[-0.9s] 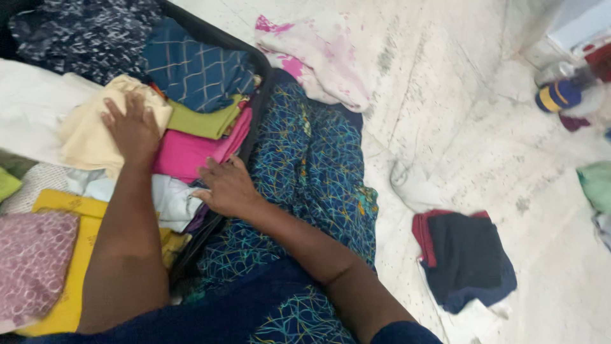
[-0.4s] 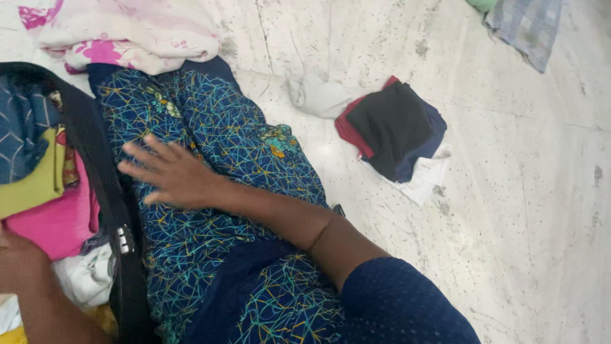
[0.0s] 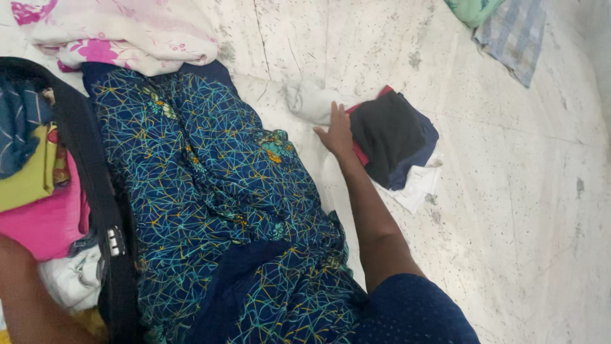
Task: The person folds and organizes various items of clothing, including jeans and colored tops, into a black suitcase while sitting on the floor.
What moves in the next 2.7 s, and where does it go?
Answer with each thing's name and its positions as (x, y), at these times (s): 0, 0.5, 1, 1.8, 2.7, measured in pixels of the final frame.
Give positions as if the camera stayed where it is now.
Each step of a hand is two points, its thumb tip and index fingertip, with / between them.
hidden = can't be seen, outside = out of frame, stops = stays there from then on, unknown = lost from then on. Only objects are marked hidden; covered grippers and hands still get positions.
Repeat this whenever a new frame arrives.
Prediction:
small white cloth: (311, 100) (292, 113) (172, 134) (197, 212) (162, 247)
right hand: (313, 127)/(333, 100) (283, 126)/(295, 116) (237, 159)/(243, 149) (234, 189)/(222, 179) (174, 252)/(176, 207)

